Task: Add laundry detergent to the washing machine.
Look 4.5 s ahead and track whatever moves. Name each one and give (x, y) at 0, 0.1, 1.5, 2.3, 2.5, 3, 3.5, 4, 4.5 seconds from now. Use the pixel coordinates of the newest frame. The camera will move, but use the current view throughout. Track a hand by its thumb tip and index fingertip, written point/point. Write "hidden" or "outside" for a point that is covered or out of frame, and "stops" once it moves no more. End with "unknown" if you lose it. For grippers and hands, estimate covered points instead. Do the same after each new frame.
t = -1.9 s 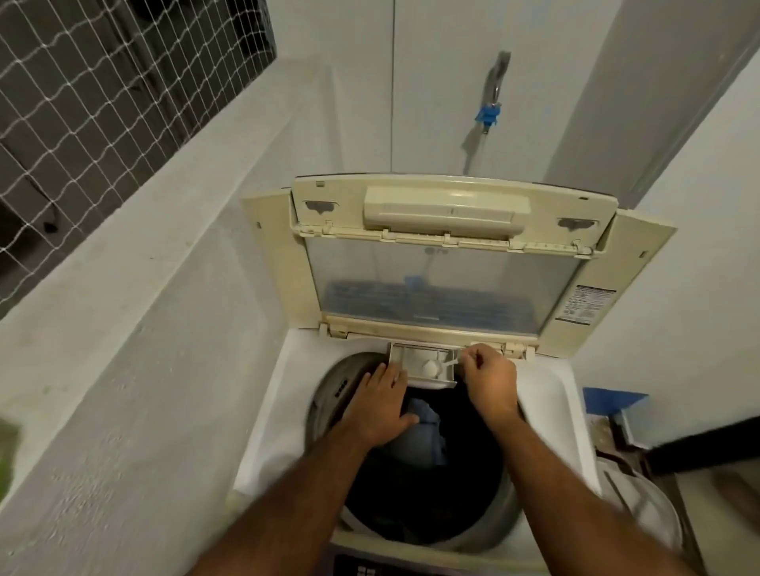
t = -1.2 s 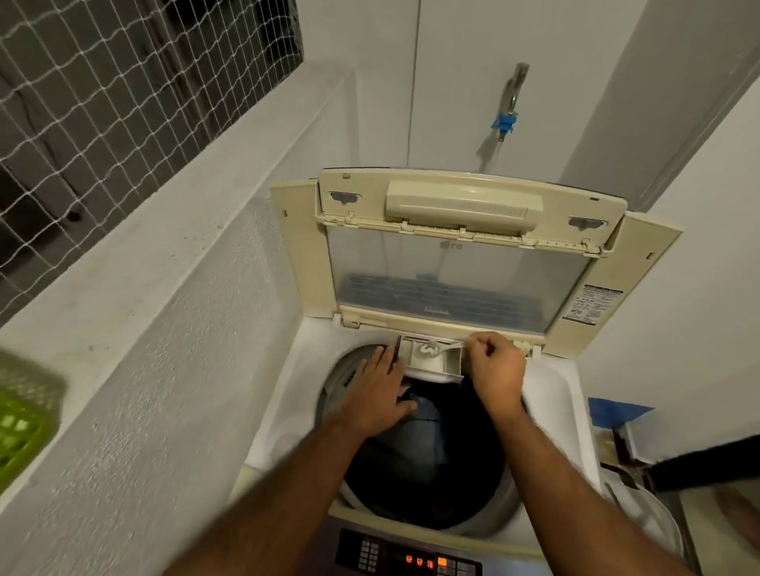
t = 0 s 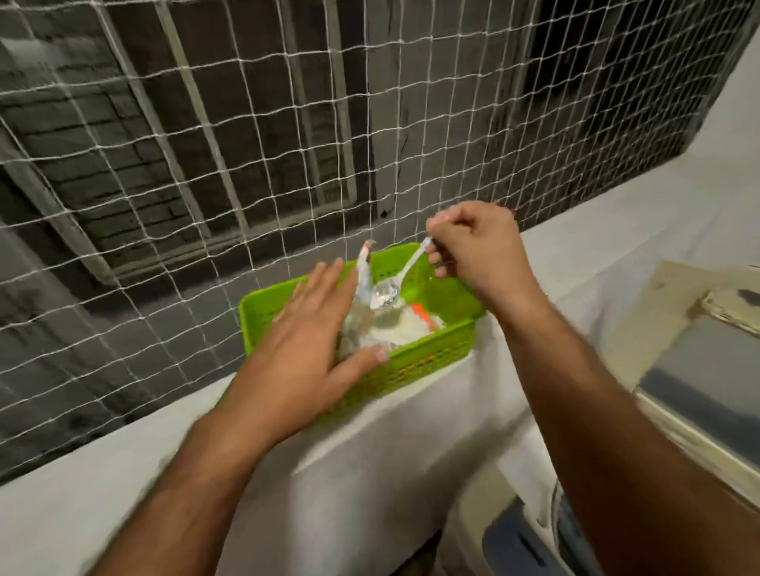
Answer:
metal spoon: (401, 274) (395, 289) (430, 280) (721, 358) outside outside outside outside outside
left hand: (393, 351)/(362, 261) (386, 356)/(359, 265) (419, 349)/(386, 252) (734, 427)/(693, 321) outside/(736, 366) (754, 508)/(739, 442) outside/(719, 486) (728, 537)/(708, 488) (726, 531)/(699, 479)
right hand: (432, 225)/(434, 231) (416, 238)/(416, 245) (462, 243)/(462, 244) outside outside outside outside outside outside

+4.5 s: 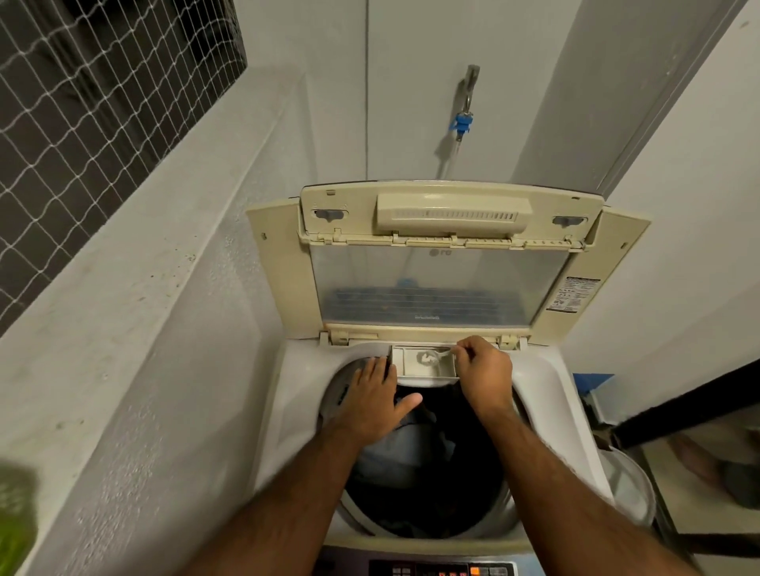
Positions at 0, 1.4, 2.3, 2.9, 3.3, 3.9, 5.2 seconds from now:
metal spoon: (439, 355) outside outside outside (229, 332) (460, 308) (432, 360)
right hand: (462, 348)/(458, 352) outside outside outside (273, 264)/(273, 274) (504, 276)/(505, 283) (445, 351)/(442, 351)

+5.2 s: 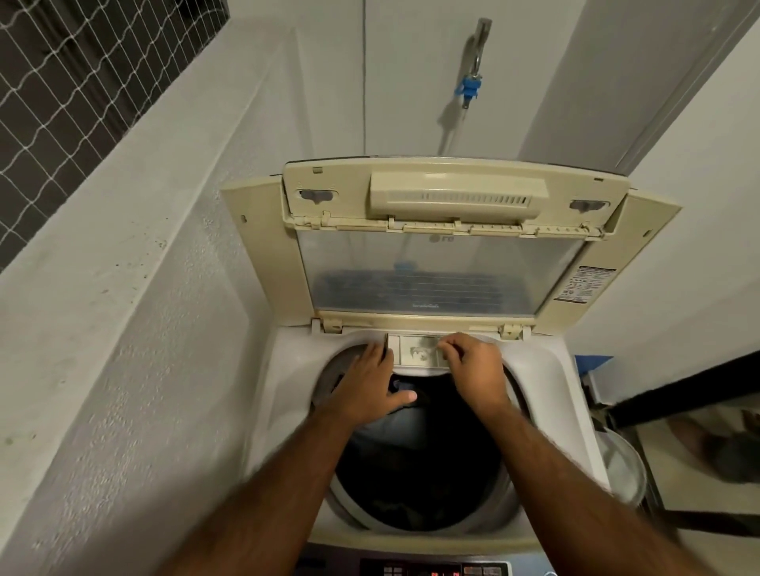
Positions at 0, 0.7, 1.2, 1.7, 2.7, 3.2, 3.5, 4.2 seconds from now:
metal spoon: (430, 352) (437, 345) (275, 322) outside outside outside outside outside
left hand: (418, 391)/(391, 348) (407, 394)/(370, 335) (262, 449)/(161, 343) unknown
right hand: (443, 343)/(440, 342) (479, 322)/(475, 335) (338, 258)/(328, 279) outside outside outside outside outside

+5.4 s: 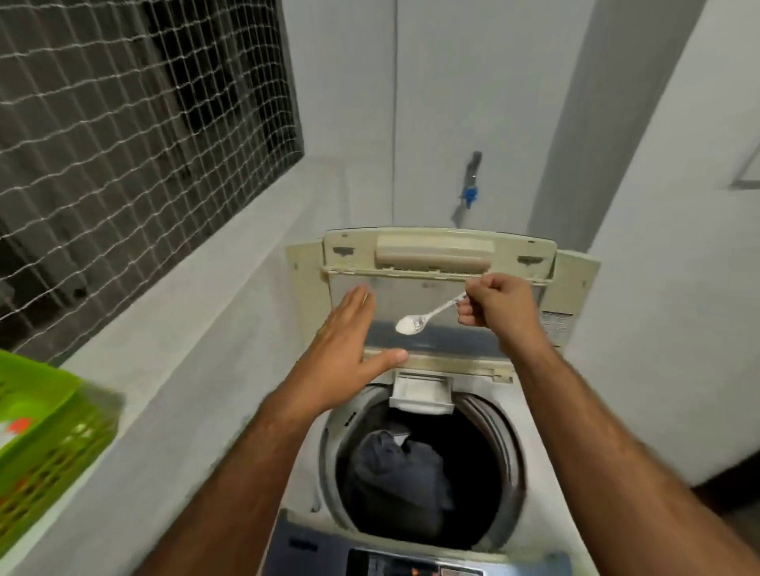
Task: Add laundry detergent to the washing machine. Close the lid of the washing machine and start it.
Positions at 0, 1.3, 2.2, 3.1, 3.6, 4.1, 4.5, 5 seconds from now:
metal spoon: (430, 315) (431, 383) (408, 362) (12, 381) (2, 427) (30, 404) stops
left hand: (406, 348)/(374, 283) (414, 414)/(399, 379) (379, 394)/(355, 350) outside outside outside (204, 415)/(162, 333) (383, 419)/(358, 364)
right hand: (472, 287)/(464, 294) (441, 370)/(438, 374) (442, 349)/(438, 352) (61, 299)/(54, 304) outside (30, 342)/(47, 343) (237, 342)/(251, 350) (442, 387)/(440, 387)

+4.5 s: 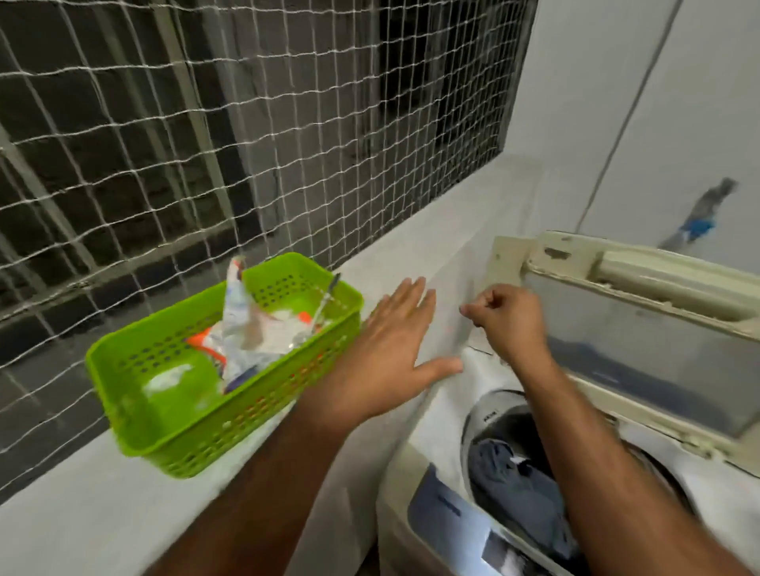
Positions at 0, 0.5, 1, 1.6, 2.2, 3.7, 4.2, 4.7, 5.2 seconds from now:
left hand: (461, 356)/(436, 281) (571, 429)/(549, 367) (577, 448)/(560, 401) (553, 420)/(548, 414) (548, 414)/(545, 425) (546, 360)/(552, 403) (540, 352)/(557, 400) (558, 357)/(559, 391) (620, 339)/(604, 324)
right hand: (461, 308)/(475, 318) (634, 427)/(628, 426) (639, 468)/(641, 452) (614, 454)/(614, 457) (614, 449)/(608, 449) (647, 417)/(605, 430) (681, 413)/(612, 425) (666, 396)/(629, 410) (681, 348)/(693, 347)

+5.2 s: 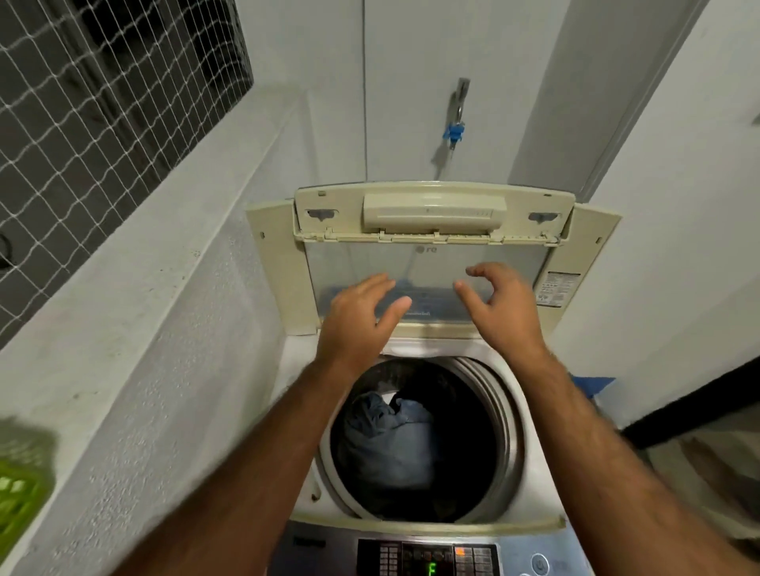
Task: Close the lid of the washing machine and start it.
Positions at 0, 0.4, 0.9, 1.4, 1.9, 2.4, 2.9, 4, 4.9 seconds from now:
washing machine lid: (427, 259) (427, 259) (428, 264) (431, 288) (442, 353) (425, 407) (421, 413) (419, 432) (419, 432)
left hand: (404, 297)/(392, 280) (420, 193)/(400, 151) (409, 193)/(394, 186) (415, 235)/(395, 235) (413, 382)/(401, 366) (406, 520)/(394, 510) (404, 548)/(394, 509) outside/(361, 533) outside/(360, 540)
right hand: (457, 281)/(467, 272) (473, 174)/(484, 155) (476, 187)/(474, 200) (470, 237)/(480, 237) (480, 386)/(480, 378) (468, 521)/(466, 517) (472, 541)/(452, 508) outside outside

